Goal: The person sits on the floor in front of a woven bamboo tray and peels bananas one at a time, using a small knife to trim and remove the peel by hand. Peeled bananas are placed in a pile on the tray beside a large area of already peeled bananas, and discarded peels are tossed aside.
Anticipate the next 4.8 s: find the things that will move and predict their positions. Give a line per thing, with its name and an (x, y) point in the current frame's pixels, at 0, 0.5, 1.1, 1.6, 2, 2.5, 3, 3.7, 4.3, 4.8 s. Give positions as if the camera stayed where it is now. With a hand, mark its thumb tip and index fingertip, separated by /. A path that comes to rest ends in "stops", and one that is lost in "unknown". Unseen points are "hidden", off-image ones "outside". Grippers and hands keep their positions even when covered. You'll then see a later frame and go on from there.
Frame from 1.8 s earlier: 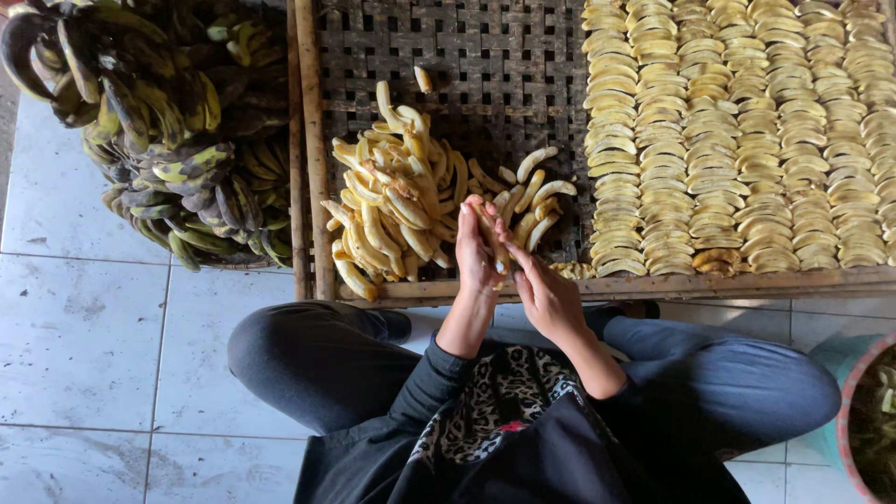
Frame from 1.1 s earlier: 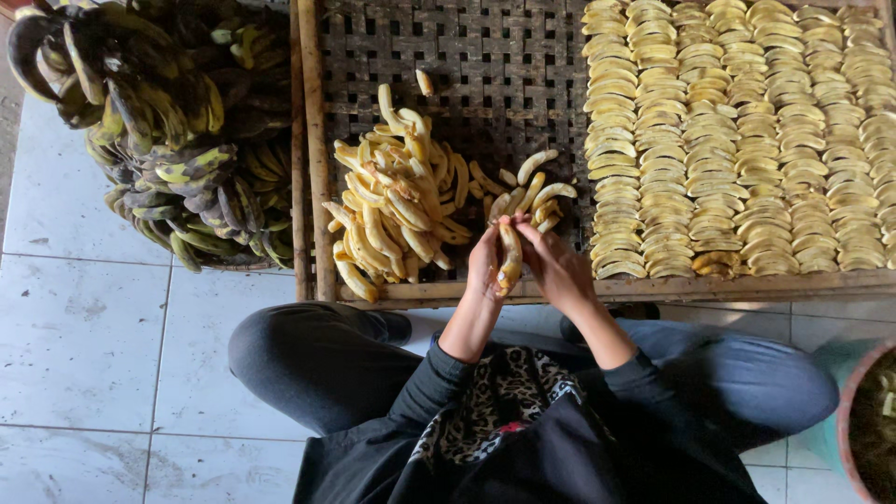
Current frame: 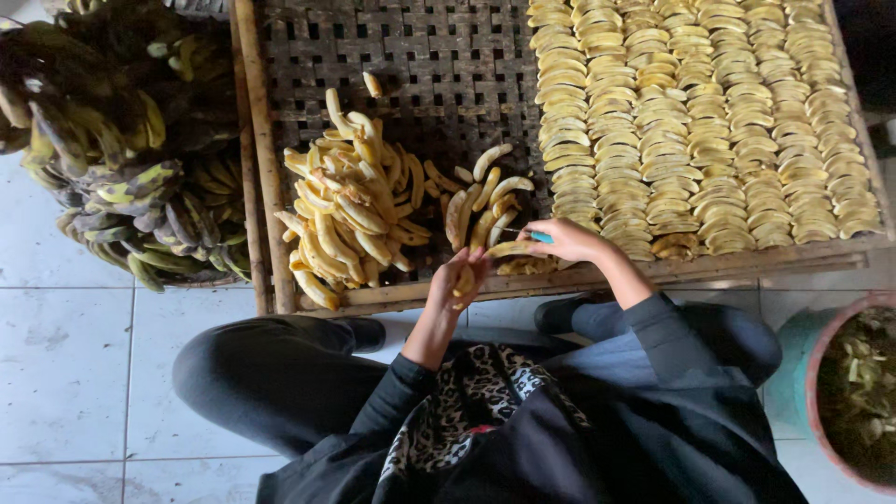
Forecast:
small knife with turquoise handle: (532, 235) (510, 249) (502, 251) (490, 236) (488, 242) (482, 269) (472, 309) hidden hidden (545, 201)
peeled banana with orange tip: (466, 279) (417, 320) (453, 308) (481, 297) stops
pale peeled banana: hidden hidden hidden hidden (466, 288) (439, 284) (419, 280) (442, 273) (474, 273) (496, 241)
left hand: (466, 241)/(476, 238) (432, 256)/(430, 243) (440, 256)/(432, 243) (449, 261)/(441, 252) (457, 267)/(448, 256) (440, 241)/(454, 220) (404, 235)/(423, 226) (431, 231)/(448, 229) (460, 238)/(485, 226) (493, 240)/(501, 222)
right hand: (526, 253)/(520, 242) (499, 264)/(502, 263) (490, 262)/(490, 255) (473, 244)/(495, 233) (471, 248)/(509, 232) (471, 272)/(479, 252) (474, 318)/(468, 288) (480, 298)/(469, 266) (496, 256)/(495, 227) (553, 211)/(537, 181)

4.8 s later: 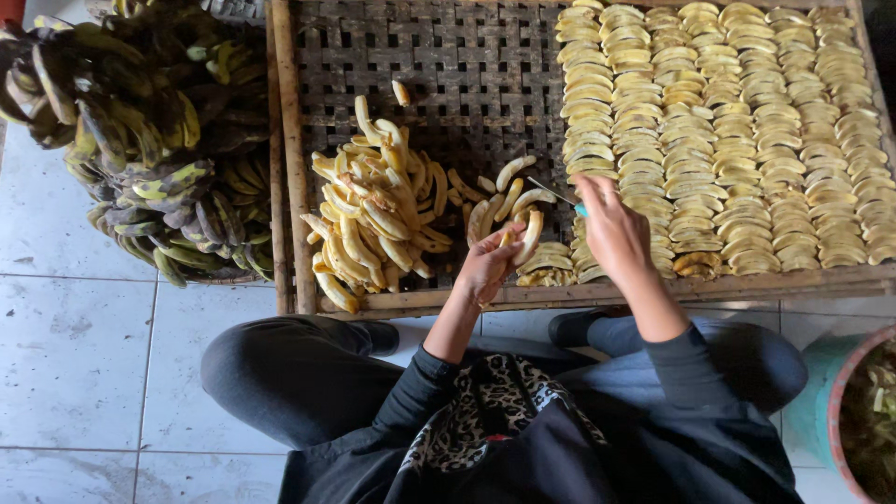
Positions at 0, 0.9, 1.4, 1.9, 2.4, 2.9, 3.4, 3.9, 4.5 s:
small knife with turquoise handle: (571, 204) (536, 232) (523, 203) (519, 245) (545, 255) (516, 237) (503, 282) (477, 338) (479, 343)
pale peeled banana: (528, 239) (454, 265) (454, 288) (490, 280) (526, 293) stops
curved peeled banana: (533, 196) (533, 196) (533, 196) (533, 196) (533, 196) (504, 268) (438, 333) (393, 415) (379, 428)
left hand: (517, 242)/(524, 225) (463, 251)/(462, 239) (465, 256)/(456, 247) (505, 272)/(482, 248) (495, 283)/(493, 256) (498, 287)/(485, 261) (449, 264)/(459, 243) (402, 273)/(411, 268) (399, 277)/(410, 272)
right hand: (579, 214)/(565, 184) (521, 246)/(526, 238) (511, 215)/(519, 208) (509, 267)/(516, 267) (536, 268)/(538, 260) (510, 245)/(513, 228) (489, 300)/(503, 309) (486, 352)/(481, 321) (487, 356)/(481, 327)

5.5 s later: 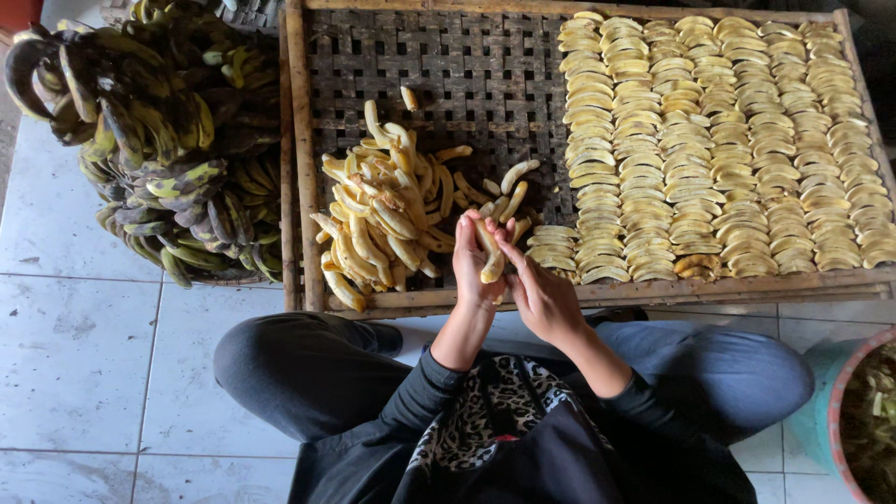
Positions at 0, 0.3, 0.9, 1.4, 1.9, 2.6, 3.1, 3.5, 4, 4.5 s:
small knife with turquoise handle: hidden hidden (533, 207) (523, 229) (545, 193) (522, 203) (535, 182) (542, 187) (534, 187) (542, 183)
curved peeled banana: (491, 249) (505, 256) (499, 244) (496, 258) (475, 258) (497, 219) (533, 186) (546, 210) stops
left hand: (460, 219)/(476, 220) (490, 229)/(502, 228) (507, 228)/(514, 210) (503, 237)/(521, 232) (482, 233)/(491, 222) (472, 204)/(485, 198) (512, 227)/(489, 205) (502, 234)/(498, 211) (503, 233)/(502, 217) (506, 226)/(499, 217)
right hand: (514, 279)/(507, 239) (518, 265)/(512, 228) (537, 218)/(501, 183) (524, 241)/(502, 229) (537, 209)/(538, 202) (512, 218)/(515, 221) (529, 200)/(532, 196) (537, 200)/(535, 192) (526, 199)/(527, 192) (534, 196)/(535, 192)

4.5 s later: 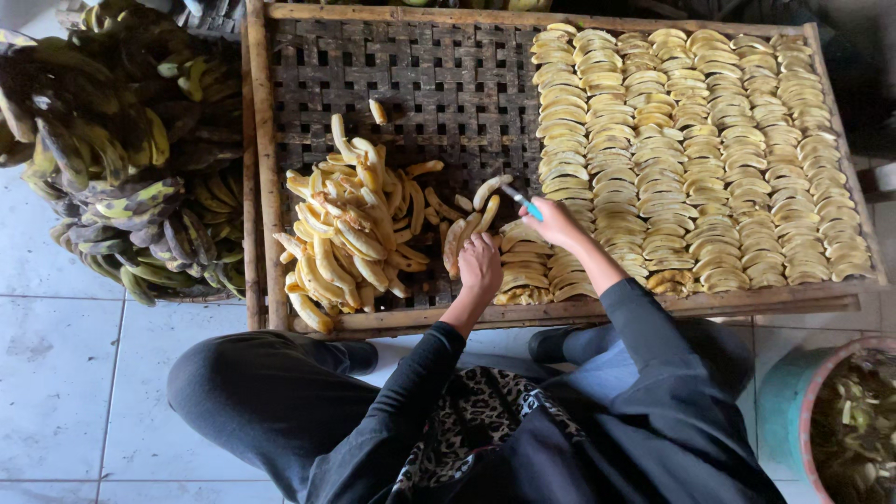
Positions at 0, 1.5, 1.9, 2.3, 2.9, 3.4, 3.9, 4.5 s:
small knife with turquoise handle: (526, 204) (514, 249) (500, 267) (492, 274) (515, 269) (505, 290) (499, 323) hidden
dark yellow peeled banana: (491, 245) (477, 257) (464, 257) (464, 265) (463, 255) (462, 265) (472, 274) (486, 278)
left hand: (490, 246)/(483, 237) (458, 241)/(453, 219) (421, 234)/(443, 215) (432, 232)/(452, 222) (425, 231)/(458, 226) (427, 236)/(454, 218) (441, 244)/(464, 234) (460, 253)/(478, 243)
right hand: (518, 217)/(520, 213) (497, 256)/(504, 257) (478, 281)/(484, 270) (478, 274)/(482, 276) (492, 273)/(496, 260) (498, 302)/(491, 293) (507, 332)/(498, 300) (509, 314)/(503, 287)

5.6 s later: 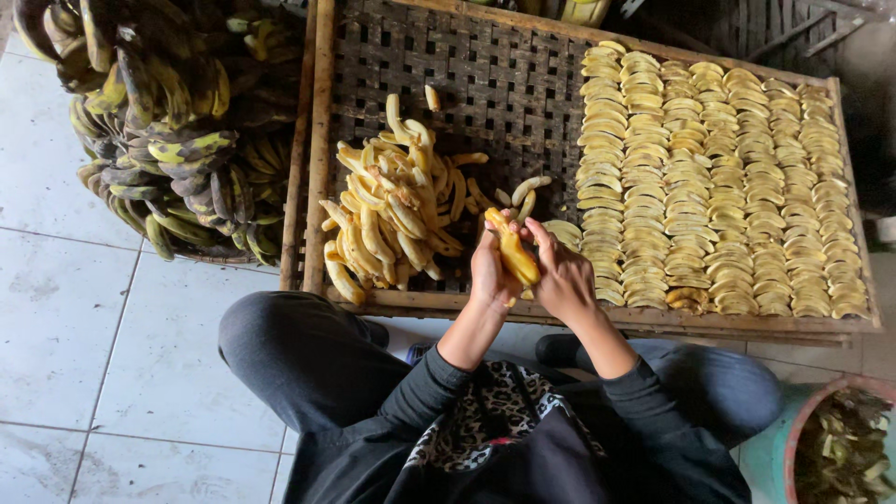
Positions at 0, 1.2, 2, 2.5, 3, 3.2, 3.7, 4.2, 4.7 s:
small knife with turquoise handle: hidden (516, 271) (583, 209) (569, 199) (557, 200) (540, 204) (576, 199) (564, 192) (554, 182)
dark yellow peeled banana: (514, 249) (517, 245) (554, 210) (523, 233) (516, 229) (507, 227) (567, 201) (570, 192) (562, 201)
left hand: (491, 221)/(508, 213) (512, 226)/(528, 227) (547, 223)/(545, 208) (513, 251)/(523, 245) (503, 246)/(515, 235) (493, 250)/(499, 234) (551, 223)/(555, 215) (533, 203)/(538, 191) (503, 204)/(503, 177)
right hand: (534, 260)/(535, 220) (524, 285)/(512, 262) (563, 207)/(566, 199) (561, 204)/(557, 197) (547, 206)/(545, 199) (524, 211)/(525, 208) (562, 192)/(546, 196) (550, 189)/(547, 185) (544, 184)/(551, 177)

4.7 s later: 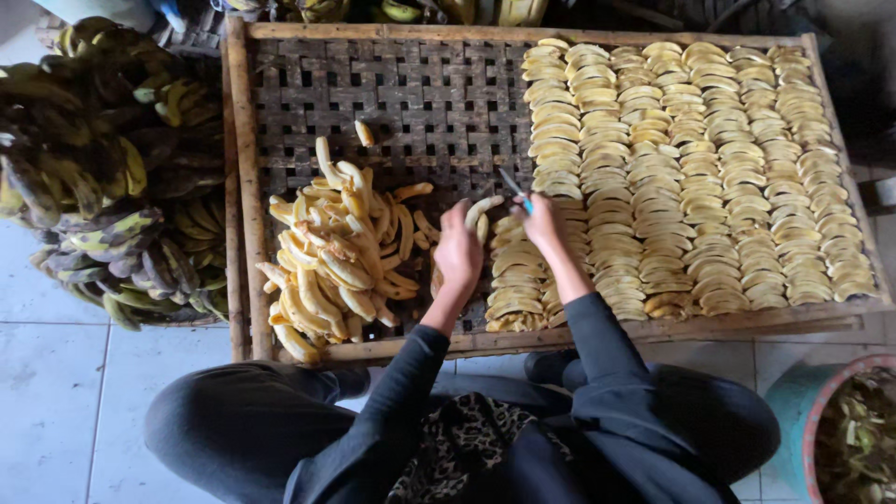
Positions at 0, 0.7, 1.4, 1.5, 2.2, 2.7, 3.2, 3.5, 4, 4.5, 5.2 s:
small knife with turquoise handle: (521, 196) (507, 203) (456, 270) (456, 270) hidden hidden (529, 221) (523, 196) (524, 196) (506, 186) (519, 176)
whitish curved peeled banana: (480, 209) (450, 197) (412, 225) (411, 227) (455, 255) (482, 257) (498, 246) (478, 253) (456, 260) (484, 199) (517, 210)
left hand: (470, 228)/(464, 200) (455, 182)/(450, 164) (381, 205)/(391, 195) (381, 206)/(392, 198) (420, 219)/(436, 217) (463, 222)/(480, 204) (505, 212)/(520, 204) (487, 221)/(507, 216) (448, 223)/(453, 211) (486, 197)/(452, 180) (488, 235)/(483, 208)
right hand: (510, 200)/(516, 190) (493, 201)/(487, 196) (465, 280)/(453, 250) (465, 280)/(453, 250) (477, 269)/(463, 236) (509, 240)/(496, 209) (527, 233)/(501, 212) (518, 212)/(512, 198) (509, 209)/(512, 202) (488, 200)/(490, 203) (506, 187)/(504, 180)

